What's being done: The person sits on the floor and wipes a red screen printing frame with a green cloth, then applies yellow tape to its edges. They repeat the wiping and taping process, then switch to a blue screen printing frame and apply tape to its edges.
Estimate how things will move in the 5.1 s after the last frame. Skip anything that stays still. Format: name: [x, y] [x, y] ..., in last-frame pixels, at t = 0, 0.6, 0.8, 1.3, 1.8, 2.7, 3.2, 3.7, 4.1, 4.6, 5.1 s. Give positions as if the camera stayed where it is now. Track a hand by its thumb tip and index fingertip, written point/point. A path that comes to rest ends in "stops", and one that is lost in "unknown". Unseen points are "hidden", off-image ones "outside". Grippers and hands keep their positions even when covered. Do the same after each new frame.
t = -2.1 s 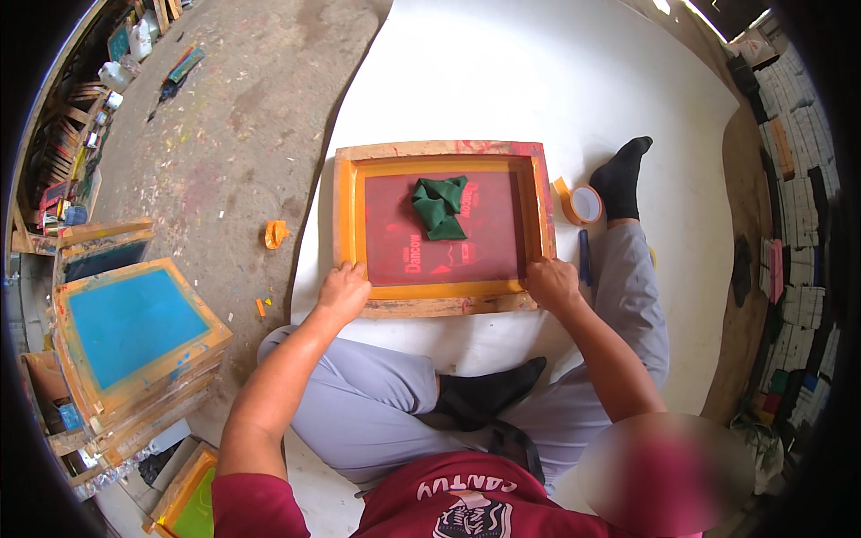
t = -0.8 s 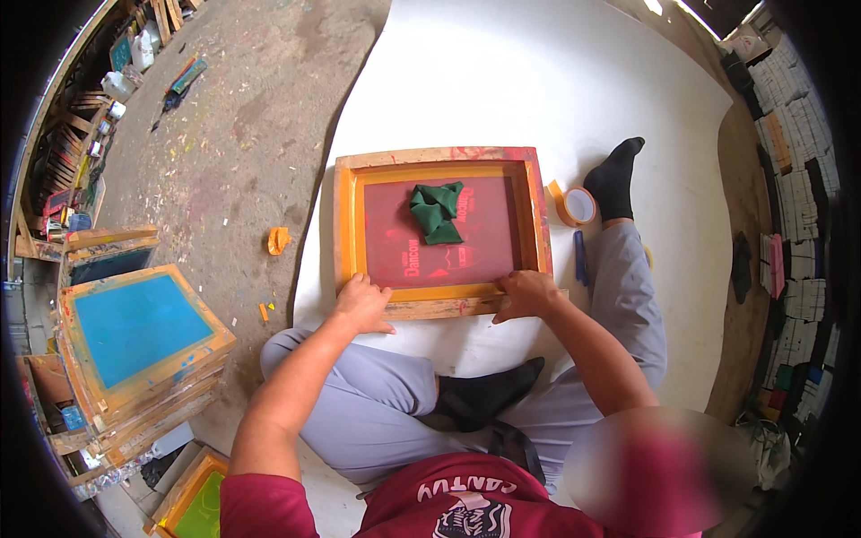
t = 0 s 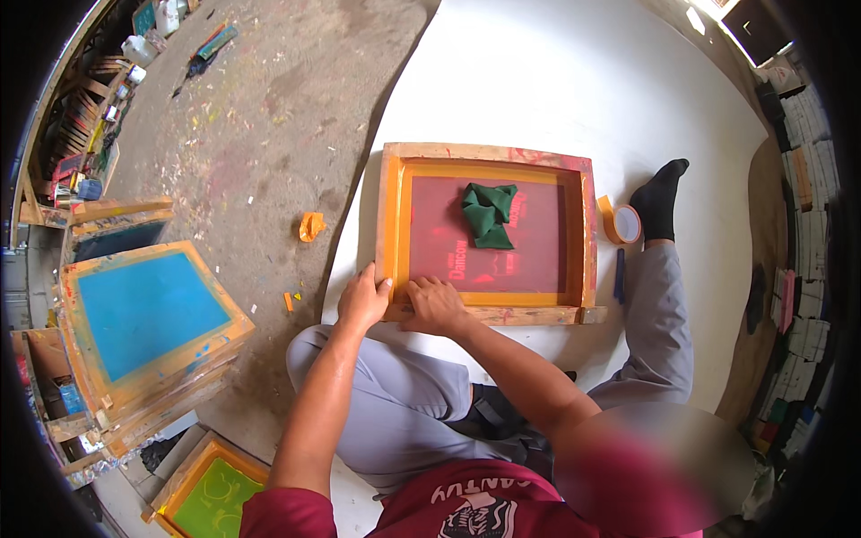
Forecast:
green cloth: [488, 214] [488, 214] [488, 214] [494, 207] [437, 256] [450, 255] [435, 258] [542, 264] [542, 263] [534, 263] [438, 265]
right hand: [404, 329]/[412, 292] [395, 330]/[396, 296] [415, 278]/[426, 265] [502, 192]/[506, 186] [411, 291]/[413, 291] [429, 298]/[437, 298] [393, 304]/[405, 304] [531, 299]/[541, 296] [543, 326]/[549, 293] [522, 326]/[528, 298] [405, 323]/[407, 296]

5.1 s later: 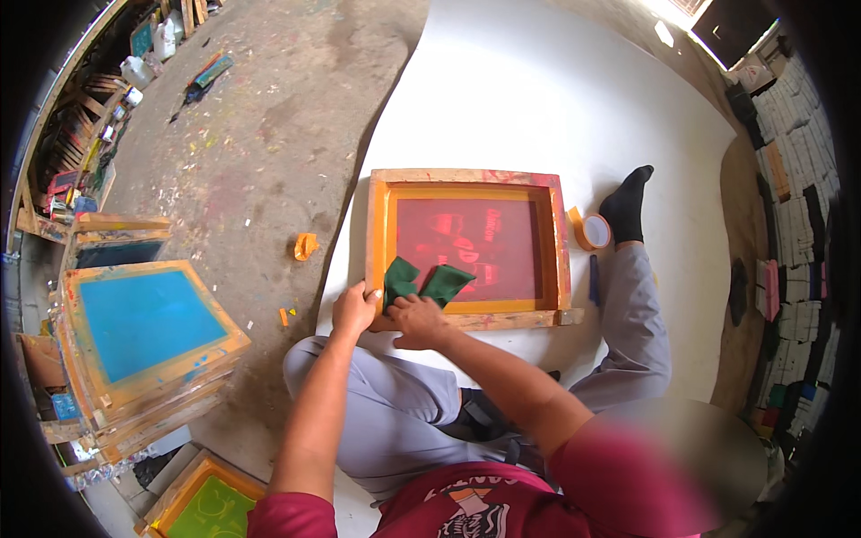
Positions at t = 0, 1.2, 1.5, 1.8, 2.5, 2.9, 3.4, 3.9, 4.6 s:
green cloth: [425, 284] [418, 288] [403, 291] [403, 294] [421, 297] [470, 286] [465, 290] [424, 287] [413, 303]
right hand: [396, 340]/[397, 315] [412, 316]/[413, 311] [416, 311]/[409, 309] [415, 316]/[410, 310] [442, 314]/[440, 312] [478, 300]/[468, 297] [496, 315]/[483, 298] [445, 313]/[424, 306] [432, 314]/[426, 315]

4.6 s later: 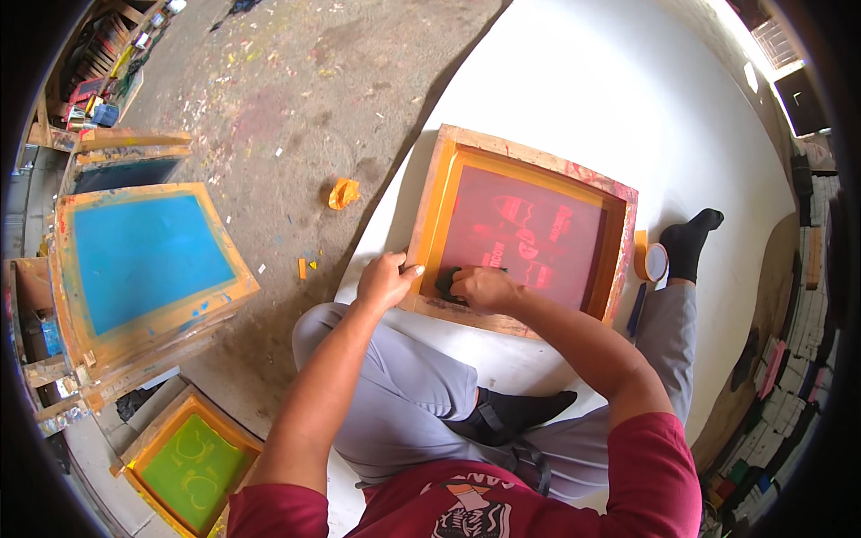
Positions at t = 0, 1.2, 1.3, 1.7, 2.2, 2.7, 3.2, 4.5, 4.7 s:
green cloth: [449, 281] [536, 302] [558, 306] [525, 298] [461, 171] [507, 181] [599, 206] [585, 202] [574, 201]
left hand: [422, 268]/[403, 269] [417, 268]/[403, 267] [415, 266]/[403, 265] [415, 267]/[403, 265] [416, 271]/[401, 270] [411, 271]/[394, 273] [406, 270]/[396, 269] [401, 266]/[387, 273] [400, 265]/[386, 273]
right hand: [467, 298]/[460, 297] [545, 317]/[542, 317] [572, 320]/[569, 319] [525, 302]/[527, 298] [455, 186]/[453, 181] [507, 186]/[510, 184] [596, 211]/[600, 211] [577, 221]/[599, 211] [582, 212]/[597, 206]

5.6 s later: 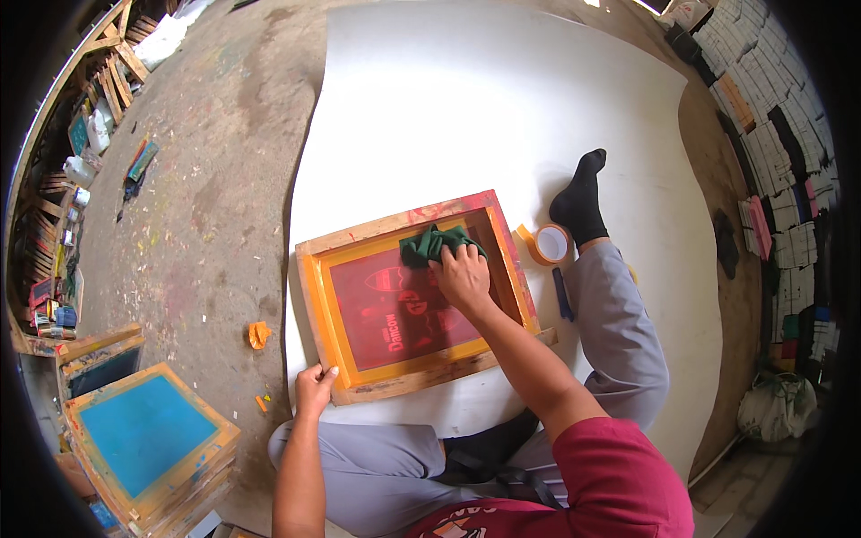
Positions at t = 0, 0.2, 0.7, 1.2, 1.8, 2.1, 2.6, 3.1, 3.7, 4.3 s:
green cloth: [433, 245] [431, 242] [444, 237] [463, 251] [475, 215] [480, 215] [515, 305] [515, 330] [519, 317] [517, 355]
left hand: [335, 369]/[333, 375] [334, 370]/[331, 374] [334, 369]/[328, 378] [337, 366]/[333, 371] [336, 367]/[333, 372] [337, 368]/[333, 373] [340, 362]/[336, 368] [341, 361]/[333, 371] [413, 393]/[399, 362] [465, 390]/[460, 373]
right hand: [433, 264]/[446, 245] [431, 260]/[436, 244] [465, 240]/[469, 235] [494, 240]/[490, 227] [464, 238]/[465, 233] [475, 235]/[480, 236] [502, 320]/[503, 325] [524, 327]/[519, 319] [530, 313]/[520, 306] [532, 355]/[530, 347]

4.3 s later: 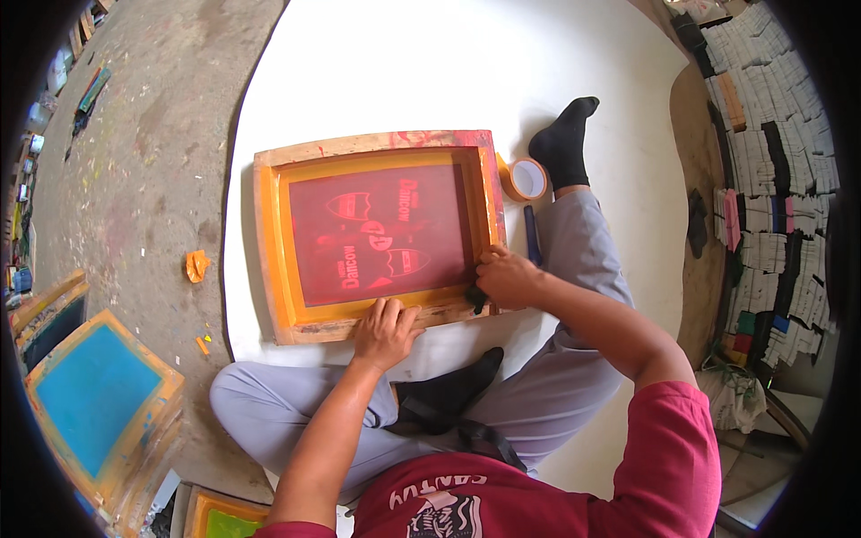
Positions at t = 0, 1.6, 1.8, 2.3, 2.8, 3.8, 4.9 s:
green cloth: [478, 296] [440, 289] [459, 289] [316, 312] [354, 306] [426, 279] [337, 180]
left hand: [421, 331]/[416, 312] [419, 330]/[407, 303] [311, 298]/[282, 278] [285, 304]/[273, 306] stops
right hand: [494, 298]/[492, 288] [440, 315]/[452, 306] [460, 306]/[462, 298] [320, 331]/[323, 322] [367, 307]/[364, 297] [457, 286]/[447, 281] [323, 199]/[319, 189]

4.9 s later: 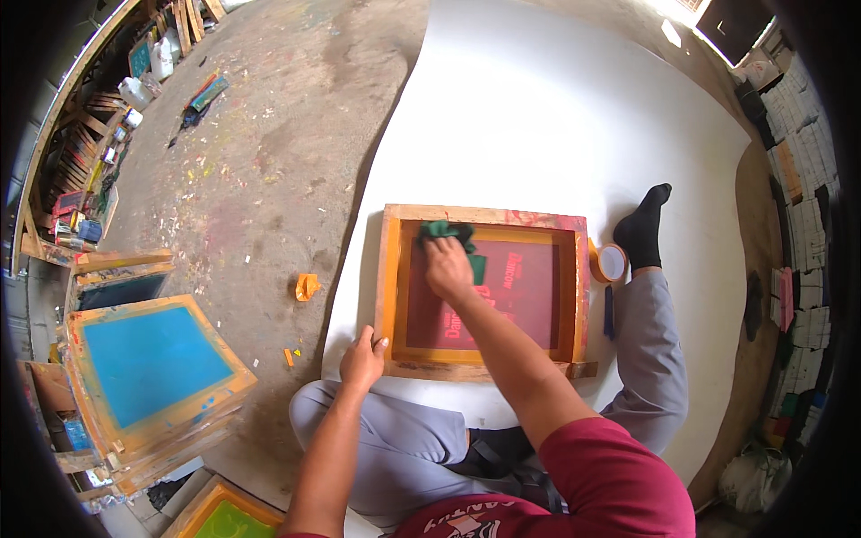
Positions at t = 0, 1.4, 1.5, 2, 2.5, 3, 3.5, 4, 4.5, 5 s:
green cloth: [449, 241] [556, 247] [556, 246] [548, 338] [406, 338] [402, 337] [409, 232] [411, 257] [413, 286] [478, 339]
right hand: [435, 256]/[432, 246] [529, 244]/[544, 248] [527, 245]/[543, 249] [519, 346]/[533, 353] [395, 361]/[411, 359] [407, 349]/[407, 347] [415, 237]/[414, 241] [414, 273]/[412, 271] [407, 305]/[408, 303] [487, 350]/[492, 345]

